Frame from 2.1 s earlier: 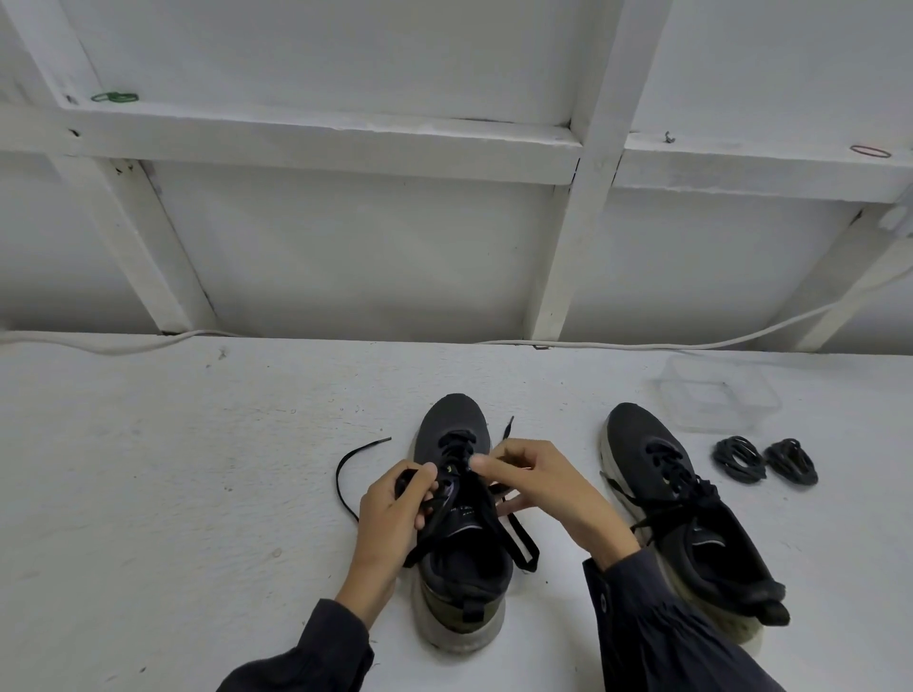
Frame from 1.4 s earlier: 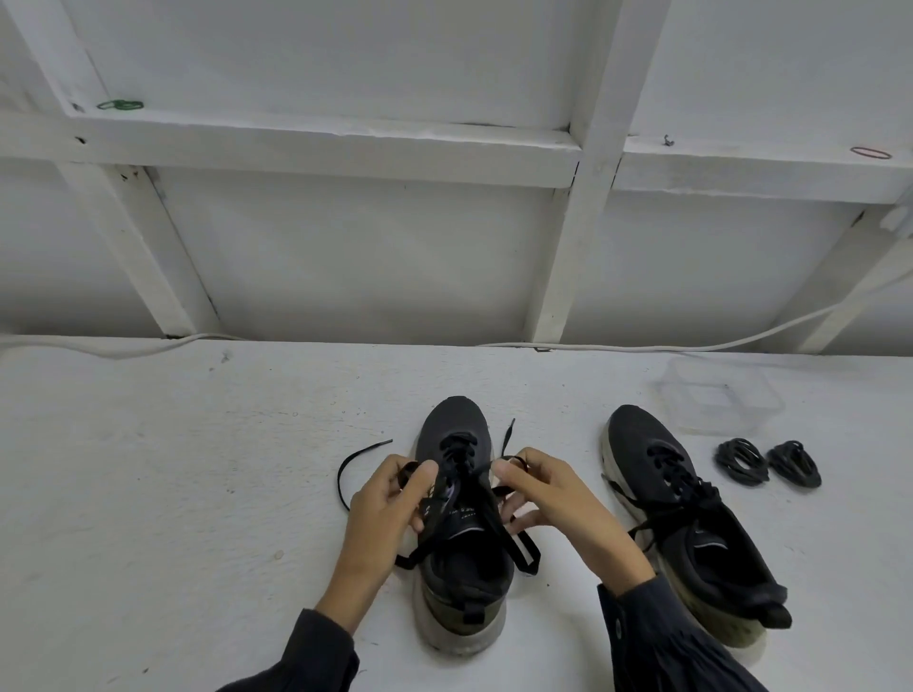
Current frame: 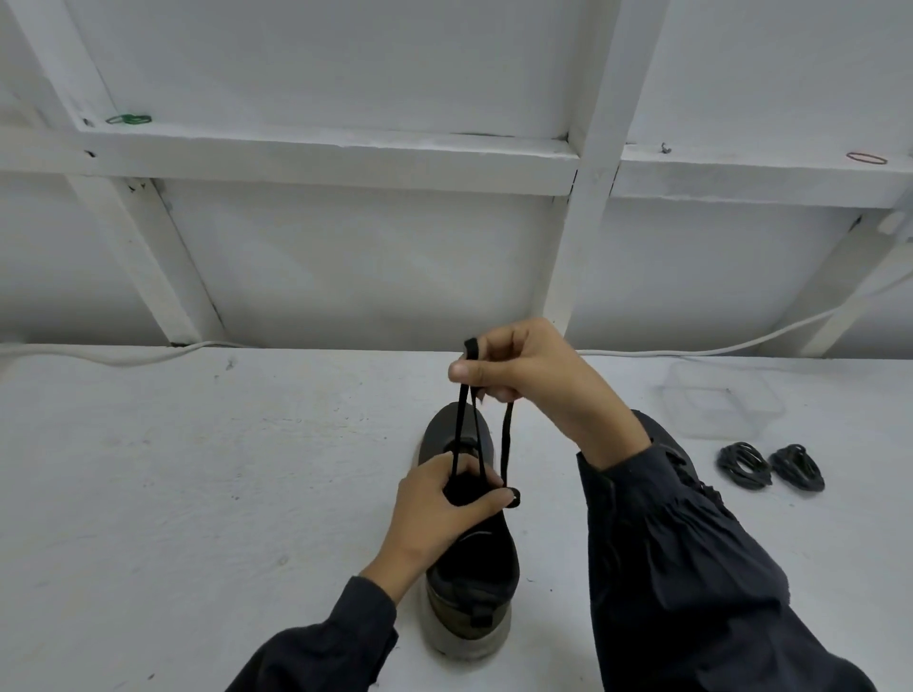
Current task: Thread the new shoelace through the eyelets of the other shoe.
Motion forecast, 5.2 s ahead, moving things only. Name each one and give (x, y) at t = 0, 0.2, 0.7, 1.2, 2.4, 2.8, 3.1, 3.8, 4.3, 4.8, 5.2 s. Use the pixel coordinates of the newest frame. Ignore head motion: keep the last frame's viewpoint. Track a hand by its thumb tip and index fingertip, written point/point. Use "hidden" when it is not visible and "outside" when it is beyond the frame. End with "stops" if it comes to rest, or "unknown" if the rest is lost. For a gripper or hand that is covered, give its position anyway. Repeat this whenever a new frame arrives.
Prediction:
flat black shoelace: (472, 399) (480, 364) (479, 344) (472, 344) (476, 384) (471, 384) (467, 386) (467, 392) (462, 424) (464, 481) (467, 485)
left hand: (515, 489)/(500, 484) (510, 493)/(497, 484) (505, 486)/(483, 479) (474, 347)/(481, 353) (466, 361)/(471, 355) (462, 363)/(468, 362) (452, 353)/(459, 373) (457, 375)/(446, 364) (335, 385)/(339, 393) (399, 469)/(406, 448) (454, 484)/(453, 484)
right hand: (448, 376)/(465, 385) (463, 305)/(465, 320) (474, 259)/(476, 269) (477, 308)/(461, 289) (469, 349)/(471, 349) (468, 342)/(464, 361) (475, 337)/(472, 356) (450, 352)/(449, 372) (553, 407)/(546, 405) (496, 490)/(486, 472) (490, 490)/(489, 493)

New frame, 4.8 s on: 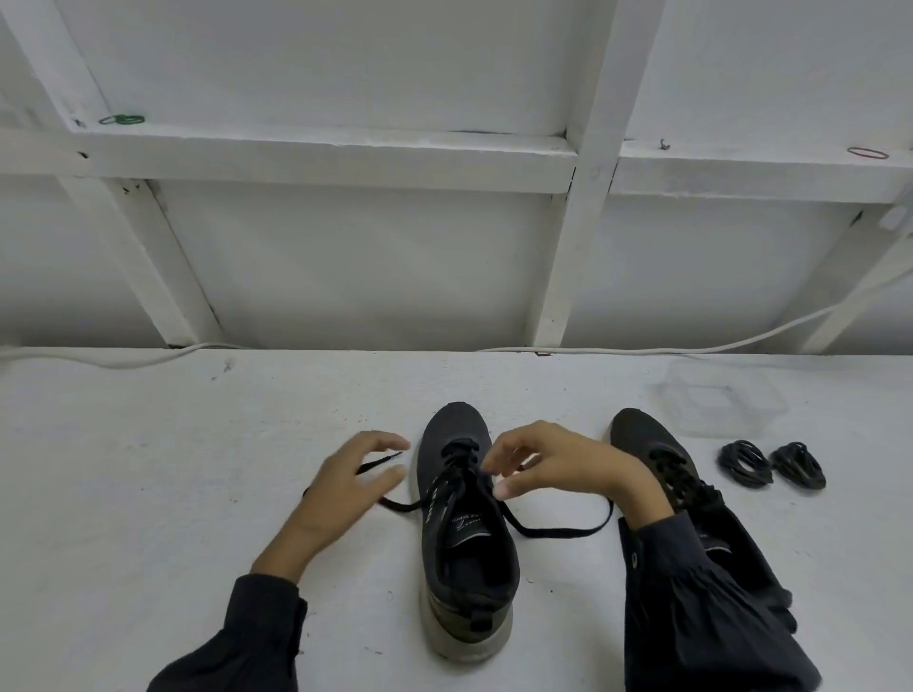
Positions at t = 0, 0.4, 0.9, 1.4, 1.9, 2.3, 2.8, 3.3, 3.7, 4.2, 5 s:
flat black shoelace: (464, 482) (467, 486) (465, 492) (464, 496) (464, 492) (468, 460) (469, 452) (469, 456) (471, 461) (475, 486) (481, 477)
left hand: (399, 470)/(405, 449) (454, 486)/(452, 486) (434, 502)/(431, 512) (423, 506)/(414, 518) (412, 450)/(431, 461) (435, 407)/(458, 426) (458, 442)/(472, 404) (467, 455)/(474, 436) (467, 466)/(470, 450) (473, 478)/(482, 461) (472, 473)/(465, 465)
right hand: (496, 491)/(486, 473) (489, 491)/(488, 494) (504, 479)/(509, 486) (529, 496)/(528, 503) (538, 475)/(521, 477) (501, 418)/(492, 439) (484, 447)/(462, 421) (468, 478)/(459, 427) (470, 453)/(480, 446) (474, 490)/(475, 498) (485, 468)/(484, 487)

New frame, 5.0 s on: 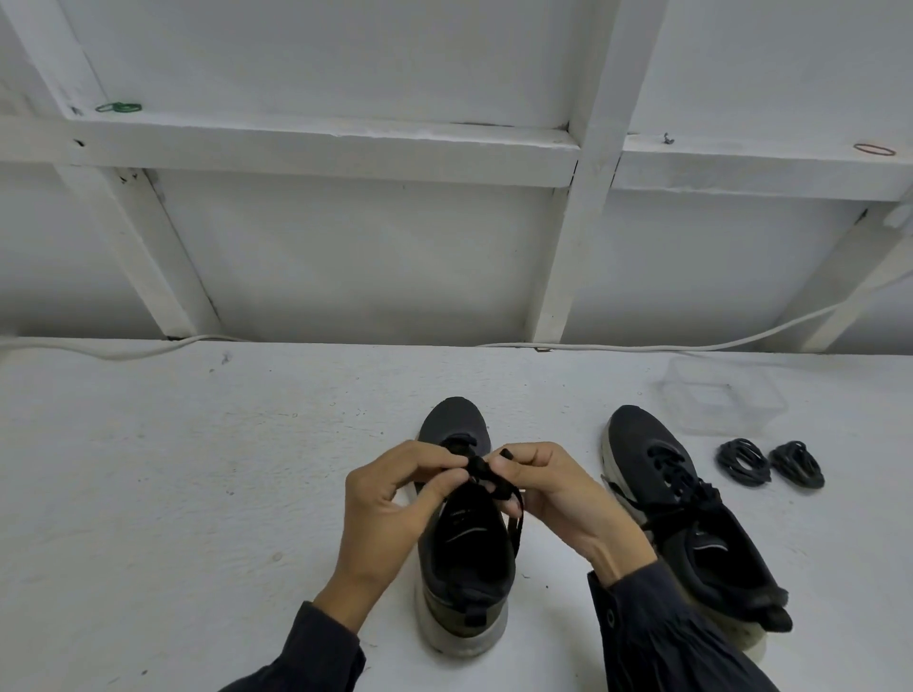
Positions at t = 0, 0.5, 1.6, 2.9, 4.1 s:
flat black shoelace: (478, 472) (459, 484) (460, 489) (458, 490) (483, 480)
left hand: (468, 468)/(462, 460) (378, 490)/(375, 490) (368, 519)/(369, 497) (360, 532)/(373, 498) (445, 487)/(425, 452)
right hand: (481, 463)/(481, 483) (537, 467)/(537, 489) (544, 479)/(558, 458) (547, 510)/(540, 495) (575, 474)/(565, 432)

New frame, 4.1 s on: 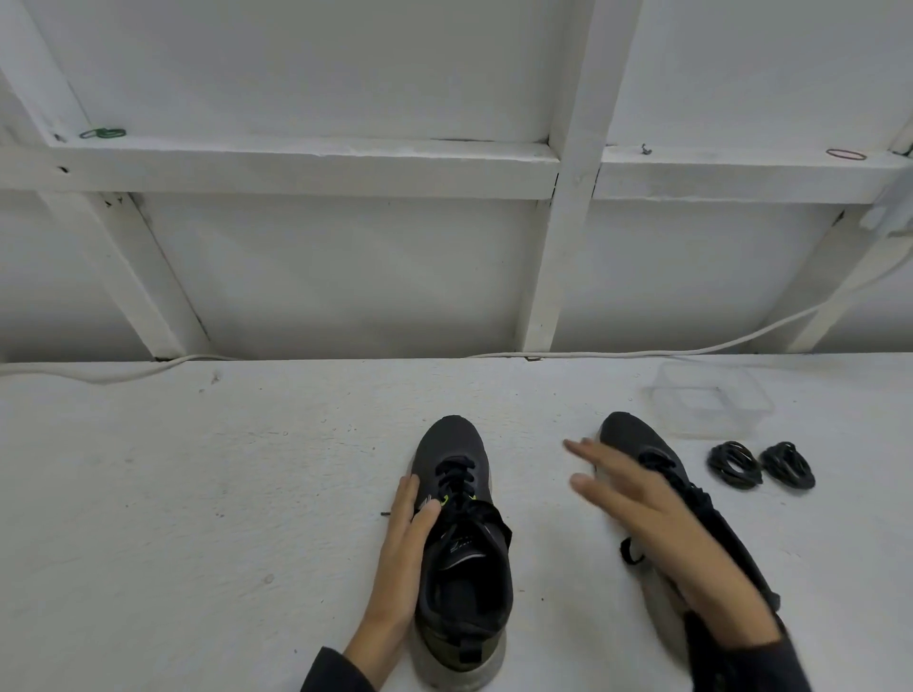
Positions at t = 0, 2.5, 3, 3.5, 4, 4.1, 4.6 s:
black sneaker: (461, 549) hidden hidden (472, 493) (463, 422) stops
black sneaker: (682, 507) hidden hidden (548, 491) (528, 421) stops

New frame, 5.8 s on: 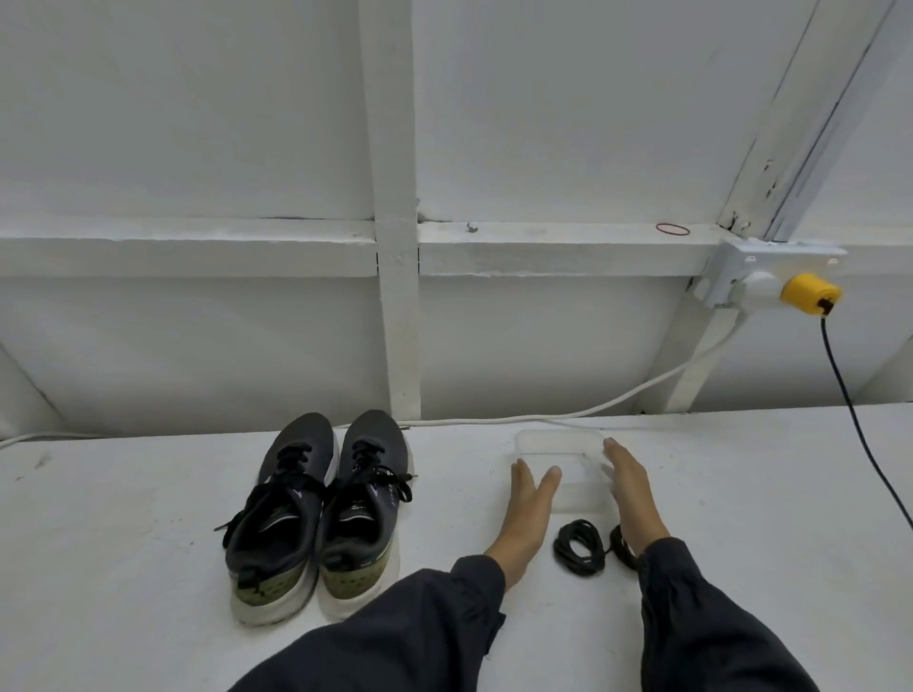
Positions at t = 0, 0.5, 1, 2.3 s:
clear plastic container: (565, 468) (465, 441) (457, 440) (457, 440)
coiled black shoelace: (579, 546) (579, 546) (579, 546) (455, 527)
coiled black shoelace: (622, 545) (622, 545) (622, 545) (495, 539)
left hand: (555, 465)/(519, 453) (439, 429)/(416, 426) (440, 443)/(411, 426) (457, 541)/(452, 532)
right hand: (607, 442)/(607, 437) (497, 414)/(506, 405) (499, 423)/(515, 403) (490, 534)/(488, 504)

